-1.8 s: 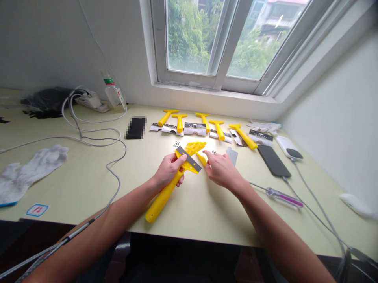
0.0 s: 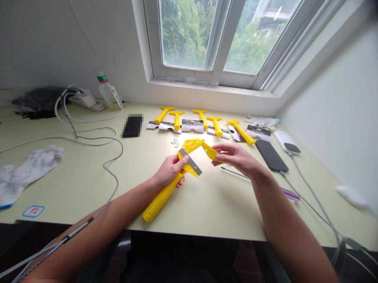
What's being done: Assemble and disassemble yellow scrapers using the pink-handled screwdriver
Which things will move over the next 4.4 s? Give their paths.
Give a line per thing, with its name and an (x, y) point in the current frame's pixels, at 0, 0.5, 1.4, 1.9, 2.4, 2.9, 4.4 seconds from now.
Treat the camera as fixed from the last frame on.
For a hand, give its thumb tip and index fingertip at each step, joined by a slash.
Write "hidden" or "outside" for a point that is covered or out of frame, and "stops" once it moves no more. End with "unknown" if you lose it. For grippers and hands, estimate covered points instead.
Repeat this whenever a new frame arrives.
yellow scraper with metal blade: (168, 187) (174, 187) (171, 188) (171, 188) (168, 188) (167, 188) (174, 195)
yellow plastic clamp plate: (211, 153) (197, 159) (192, 162) (191, 162) (188, 163) (188, 163) (198, 171)
left hand: (191, 156)/(185, 164) (189, 158)/(192, 161) (197, 162)/(192, 165) (195, 161)/(190, 165) (191, 161)/(184, 165) (193, 161)/(187, 165) (202, 172)/(198, 175)
right hand: (215, 157)/(210, 150) (198, 162)/(197, 155) (193, 164)/(194, 165) (202, 156)/(200, 158) (182, 145)/(179, 146) (178, 147)/(175, 148) (194, 167)/(192, 153)

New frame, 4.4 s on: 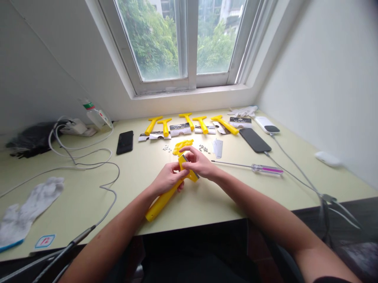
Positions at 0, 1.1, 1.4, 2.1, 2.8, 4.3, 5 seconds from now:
yellow scraper with metal blade: (170, 193) (181, 165) (181, 166) (179, 165) (164, 169) (177, 162) (178, 167)
yellow plastic clamp plate: (188, 167) (189, 164) (190, 162) (188, 161) (172, 147) (185, 158) (189, 164)
small metal screw: hidden hidden hidden hidden (188, 148) (194, 168) (194, 168)
left hand: (190, 168)/(189, 171) (179, 169)/(184, 155) (178, 168)/(188, 159) (177, 168)/(186, 158) (175, 158)/(176, 151) (174, 167)/(186, 158) (174, 171)/(189, 165)
right hand: (183, 165)/(180, 153) (185, 152)/(189, 145) (193, 144)/(191, 143) (211, 150)/(209, 154) (190, 152)/(189, 152) (243, 139)/(242, 137) (239, 145)/(237, 141)

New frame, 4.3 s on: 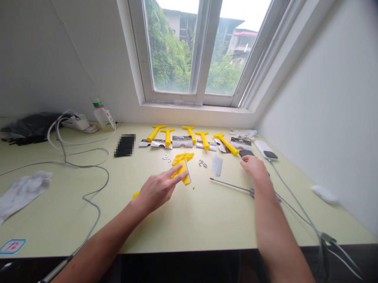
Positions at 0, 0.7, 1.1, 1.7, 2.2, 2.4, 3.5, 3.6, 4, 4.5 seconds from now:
yellow scraper with metal blade: (176, 176) (176, 181) (176, 185) (176, 189) (177, 188) (177, 188) (160, 180) (160, 182) (167, 187) (167, 188)
yellow plastic clamp plate: (185, 173) (188, 179) (189, 182) (192, 188) (193, 188) (193, 188) (171, 156) (169, 156) (179, 165) (180, 165)
small metal screw: (194, 188) (194, 188) (194, 188) hidden hidden hidden (194, 183) (191, 176) (186, 169) (187, 169)
left hand: (172, 181)/(186, 173) (172, 185)/(188, 181) (172, 186)/(188, 185) (178, 190)/(190, 187) (178, 188)/(192, 185) (177, 188)/(191, 185) (172, 168)/(170, 158) (172, 167)/(170, 158) (180, 175)/(182, 166) (182, 175)/(184, 168)
right hand: (243, 162)/(241, 159) (239, 167)/(236, 162) (217, 161)/(218, 158) (194, 175)/(190, 175) (194, 174)/(190, 174) (193, 174)/(190, 174) (197, 183)/(195, 187) (192, 177)/(190, 179) (189, 169)/(188, 169) (189, 169)/(187, 168)

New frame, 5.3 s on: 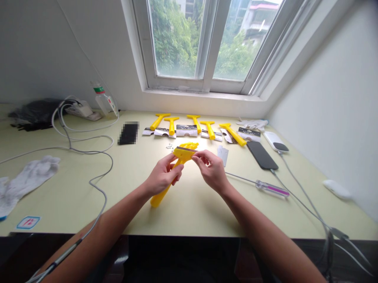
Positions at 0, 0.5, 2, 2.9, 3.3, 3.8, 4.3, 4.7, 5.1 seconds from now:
yellow scraper with metal blade: (171, 176) (171, 177) (163, 174) (164, 174) (163, 174) (162, 174) (161, 169) stops
yellow plastic clamp plate: (185, 154) (186, 154) (173, 148) (174, 149) (174, 148) (173, 148) (164, 145) (163, 143) (162, 142)
pink-handled screwdriver: (260, 184) (260, 184) (305, 172) (238, 119) (234, 119) (228, 126) (206, 123) (208, 124) (209, 124)
left hand: (186, 165)/(188, 156) (186, 165)/(188, 155) (177, 157)/(177, 149) (175, 157)/(177, 148) (175, 157)/(177, 148) (175, 156)/(175, 148) (170, 152)/(168, 146) stops
right hand: (194, 157)/(194, 159) (193, 156)/(200, 150) (340, 153)/(310, 135) (278, 99)/(255, 98) (273, 98)/(253, 100) (242, 105)/(249, 105) (216, 124)/(220, 101) (217, 122)/(216, 107) (217, 124)/(217, 105)

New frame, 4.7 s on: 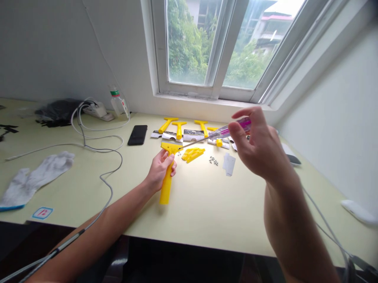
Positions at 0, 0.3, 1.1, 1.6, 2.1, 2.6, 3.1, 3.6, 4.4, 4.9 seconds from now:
pink-handled screwdriver: (220, 133) (220, 133) (223, 140) (236, 130) (234, 132) (222, 136) (223, 133) (220, 134) stops
right hand: (227, 130)/(228, 116) (228, 133)/(228, 115) (229, 119)/(228, 119) (266, 105)/(260, 104) (257, 109)/(253, 108) (233, 128)/(232, 115) (231, 125)/(229, 121) (227, 127)/(226, 121) (226, 129)/(227, 121) (226, 128)/(227, 128)

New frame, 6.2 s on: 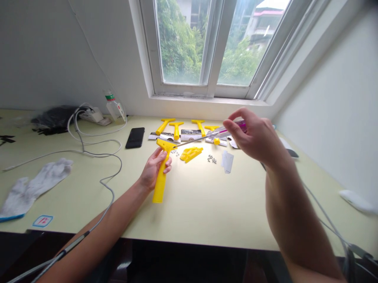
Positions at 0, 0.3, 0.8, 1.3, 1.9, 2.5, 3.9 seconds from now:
yellow plastic clamp plate: (166, 145) (166, 144) (167, 144) (176, 149) (172, 148) (163, 144) (166, 145)
pink-handled screwdriver: (216, 132) (218, 130) (226, 147) (220, 150) (216, 149) (225, 147) (224, 153)
left hand: (169, 153)/(169, 146) (169, 153)/(168, 145) (170, 154)/(169, 146) (176, 162)/(178, 147) (172, 162)/(173, 145) (170, 155)/(169, 149) (172, 154)/(171, 148)
right hand: (225, 125)/(226, 120) (229, 120)/(229, 121) (235, 145)/(236, 140) (234, 144)/(233, 149) (230, 151)/(228, 147) (239, 152)/(243, 143) (236, 161)/(240, 152)

